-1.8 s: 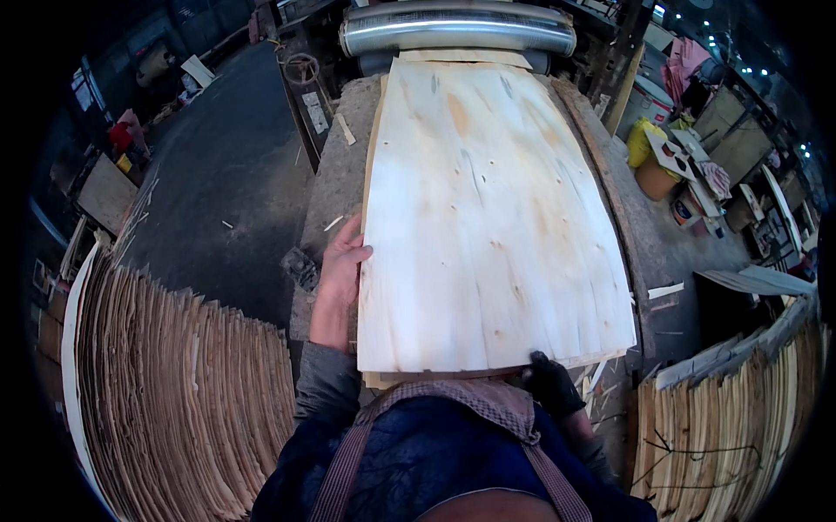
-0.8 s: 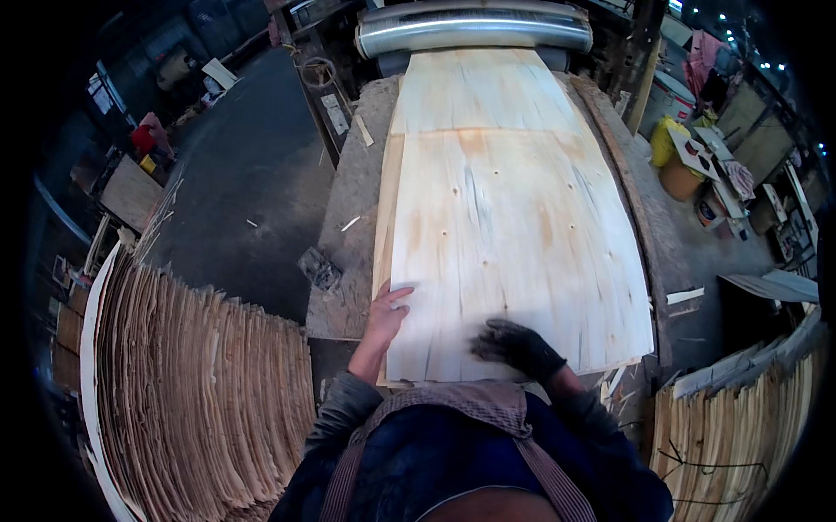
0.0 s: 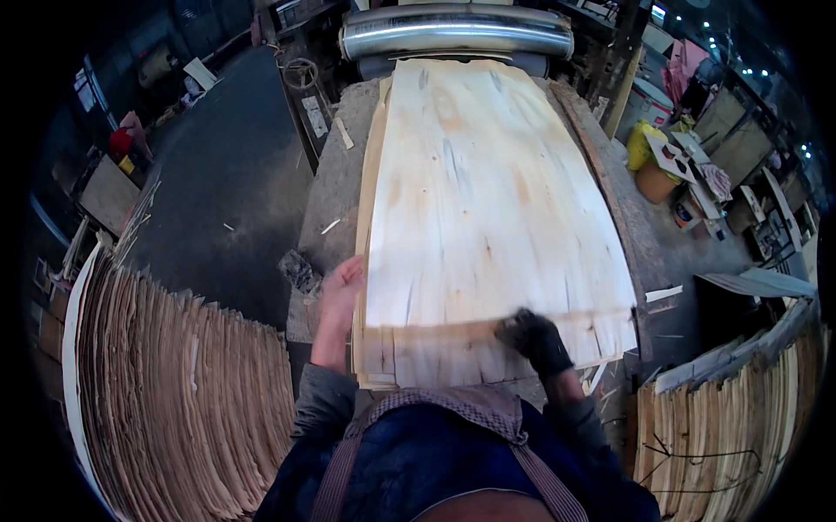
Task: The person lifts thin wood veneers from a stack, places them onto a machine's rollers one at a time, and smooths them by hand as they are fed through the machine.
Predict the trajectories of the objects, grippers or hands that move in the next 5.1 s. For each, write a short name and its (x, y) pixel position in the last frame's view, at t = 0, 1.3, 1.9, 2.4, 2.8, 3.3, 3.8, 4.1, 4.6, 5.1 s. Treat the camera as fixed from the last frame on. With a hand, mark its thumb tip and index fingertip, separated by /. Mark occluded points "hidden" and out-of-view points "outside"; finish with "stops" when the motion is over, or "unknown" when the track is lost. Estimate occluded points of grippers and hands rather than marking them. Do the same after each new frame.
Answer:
pale veneer sheet with grey streaks: (486, 183) (439, 69) hidden hidden hidden hidden hidden hidden hidden hidden
veneer sheet with dark knots: (457, 352) (467, 216) (496, 146) (478, 92) (478, 92) (478, 92) hidden hidden hidden hidden
tan striped veneer sheet: hidden (367, 195) (367, 195) (367, 195) (459, 219) (430, 207) (459, 153) (456, 127) (441, 73) (441, 73)
white veneer sheet: hidden hidden hidden hidden hidden (432, 370) (432, 370) (432, 370) (475, 215) (473, 218)
left hand: (364, 283)/(361, 261) (403, 284)/(405, 261) (365, 305)/(350, 291) (357, 312)/(356, 309) (346, 298)/(346, 293) (346, 280)/(349, 272) (378, 234)/(381, 229) (374, 205)/(376, 202) (379, 284)/(369, 272) (385, 277)/(386, 259)
right hand: (524, 312)/(514, 315) (536, 370)/(526, 379) (501, 250)/(496, 251) (489, 245)/(477, 242) (498, 383)/(487, 368) (518, 362)/(512, 359) (513, 274)/(508, 273) (507, 224)/(502, 225) (526, 307)/(513, 301) (536, 368)/(530, 372)

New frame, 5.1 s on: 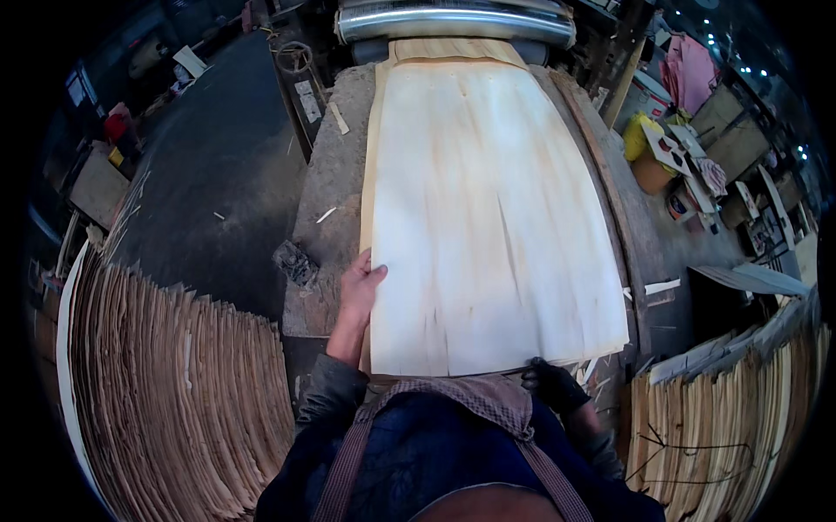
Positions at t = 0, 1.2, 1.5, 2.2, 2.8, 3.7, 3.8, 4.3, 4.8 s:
white veneer sheet: (481, 209) (474, 83) (474, 83) hidden hidden hidden hidden hidden hidden
white veneer sheet with a split: hidden (480, 214) (488, 189) (481, 159) (468, 84) (468, 84) hidden hidden hidden
white veneer sheet with orange marks: hidden hidden hidden (471, 334) (471, 334) (468, 184) (475, 167) (467, 110) (454, 43)
cream veneer sheets with cracked ends: hidden hidden hidden hidden hidden (455, 351) (455, 351) (455, 351) (476, 194)
left hand: (386, 269)/(386, 250) (385, 298)/(369, 275) (398, 288)/(390, 259) (369, 281)/(350, 262) (370, 307)/(361, 289) (357, 267)/(341, 245) (360, 278)/(339, 258) (376, 315)/(352, 294) (377, 306)/(367, 277)
right hand: (539, 360)/(533, 364) (483, 271)/(472, 266) (507, 348)/(490, 347) (522, 270)/(519, 278) (492, 260)/(481, 255) (528, 316)/(519, 319) (517, 289)/(509, 295) (493, 208)/(487, 200) (500, 351)/(484, 349)

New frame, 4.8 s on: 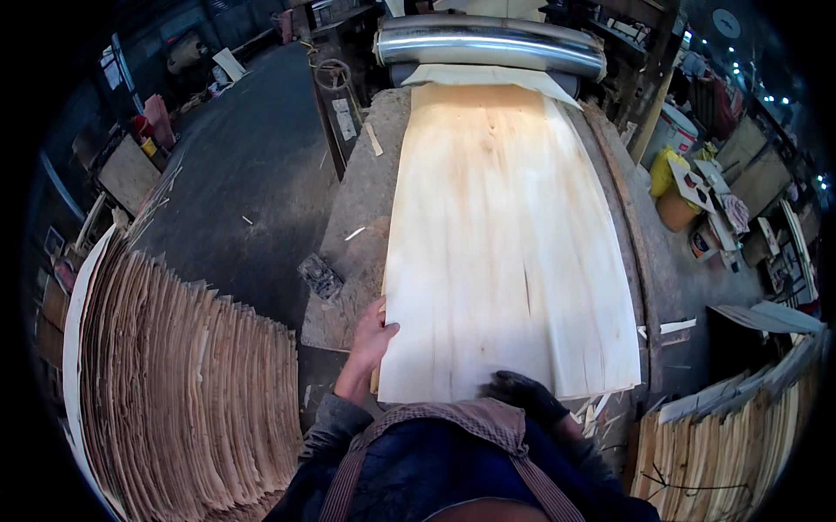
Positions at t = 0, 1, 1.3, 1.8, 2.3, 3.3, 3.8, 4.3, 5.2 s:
cream veneer sheets with cracked ends: (499, 228) (502, 228) (509, 231) (508, 231) (514, 226) (584, 264) stops
left hand: (397, 327)/(390, 298) (392, 317)/(383, 306) (393, 315)/(387, 306) (399, 311)/(399, 307) (414, 328)/(404, 321) (446, 287)/(430, 257) (754, 411)/(781, 386) unknown
right hand: (512, 381)/(496, 378) (565, 393)/(549, 408) (576, 391)/(560, 389) (573, 378)/(568, 373) (594, 387)/(589, 384) (597, 446)/(598, 431) outside unknown

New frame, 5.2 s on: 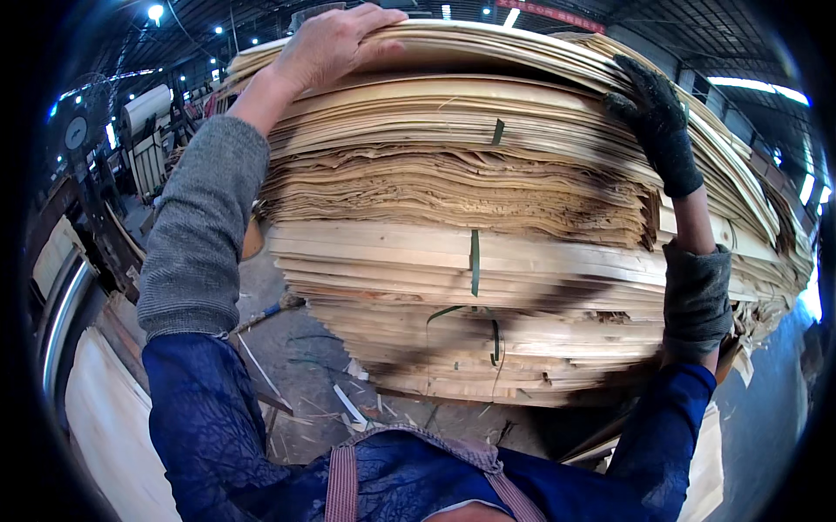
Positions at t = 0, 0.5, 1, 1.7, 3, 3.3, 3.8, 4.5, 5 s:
bundle of veneer sheets: (477, 46) (484, 65) (416, 102) (371, 193) (419, 242) (342, 337) (153, 458) (171, 475) outside
left hand: (399, 47)/(407, 11) (372, 61)/(397, 43) (312, 141)/(316, 119) (232, 403)/(245, 327) (159, 379)/(170, 345) (166, 434)/(174, 408) unknown
right hand: (612, 101)/(622, 61) (620, 100)/(609, 69) (679, 160)/(652, 116) (564, 272)/(492, 205) (693, 265)/(694, 250) (682, 321)/(672, 299) (495, 504)/(474, 466) (288, 501)/(300, 494) outside

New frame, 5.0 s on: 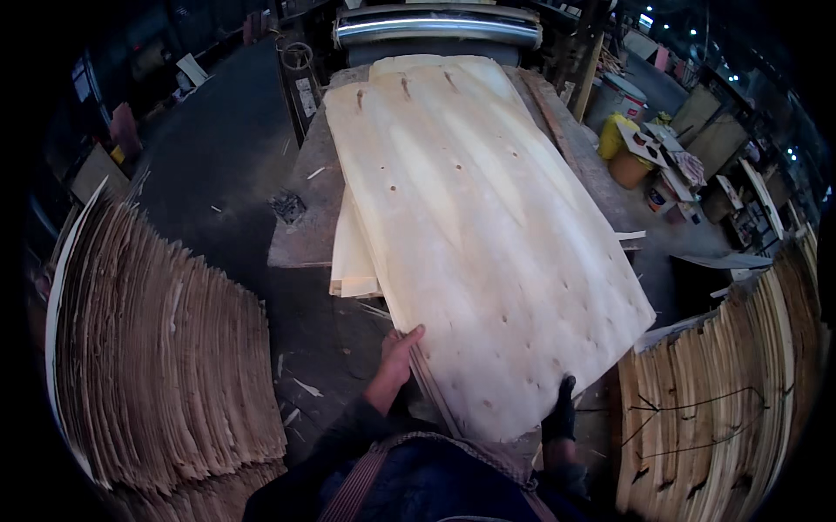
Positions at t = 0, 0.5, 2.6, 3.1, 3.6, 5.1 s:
bundle of veneer sheets: (477, 228) (434, 185) (442, 133) stops
veneer sheet with three long knots: hidden hidden (399, 101) (385, 71) (433, 66) (441, 57)
left hand: (422, 329)/(422, 329) (385, 262)/(387, 263) (341, 214)/(344, 214) (353, 207)/(350, 204) (367, 220)/(356, 210) (356, 151)/(345, 146)
right hand: (575, 377)/(557, 365) (534, 347)/(515, 328) (443, 273)/(433, 283) (475, 248)/(458, 252) (465, 251)/(455, 265) (434, 156)/(428, 160)

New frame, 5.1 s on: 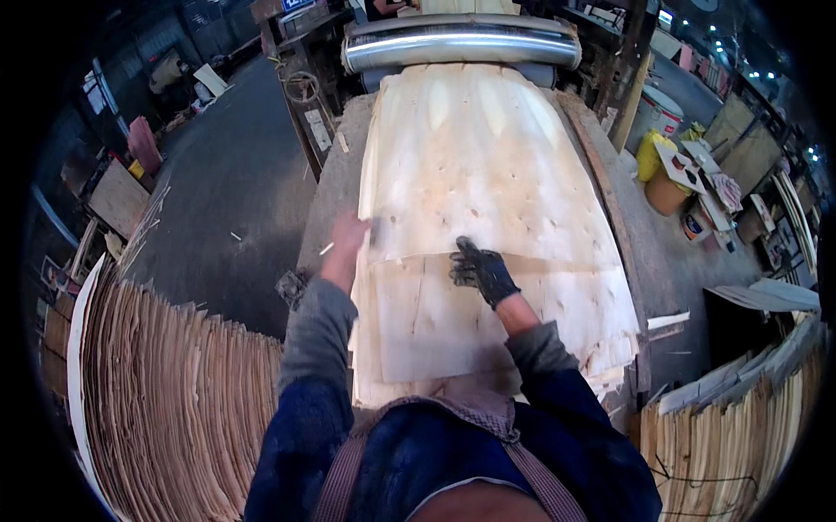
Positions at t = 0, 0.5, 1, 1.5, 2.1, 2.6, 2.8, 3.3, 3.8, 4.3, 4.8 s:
veneer sheet with three long knots: (481, 157) (461, 87) (461, 87) hidden hidden hidden hidden hidden hidden hidden hidden
pale veneer sheet with rows of knots: (477, 313) (477, 313) (482, 218) (480, 179) (440, 92) (440, 92) (440, 92) hidden hidden hidden hidden
pinkish knotty veneer sheet: hidden hidden hidden (440, 355) (440, 355) (467, 227) (462, 223) (482, 201) (484, 129) (446, 83) (446, 83)
pinkish knotty veneer sheet: hidden hidden hidden hidden hidden hidden hidden hidden (480, 296) (480, 296) (486, 227)
left hand: (374, 225)/(362, 213) (400, 270)/(377, 258) (380, 239)/(377, 232) (370, 212)/(366, 208) (372, 262)/(368, 261) (365, 243)/(366, 240) (359, 235)/(360, 232) (396, 246)/(389, 244) (379, 257)/(362, 247) (383, 257)/(374, 246) (392, 250)/(383, 236)
right hand: (467, 245)/(459, 245) (483, 264)/(470, 262) (501, 357)/(492, 374) (487, 307)/(480, 327) (469, 279)/(456, 276) (485, 376)/(466, 377) (484, 368)/(464, 372) (508, 341)/(495, 351) (451, 224)/(440, 223) (476, 346)/(463, 343) (493, 381)/(482, 387)

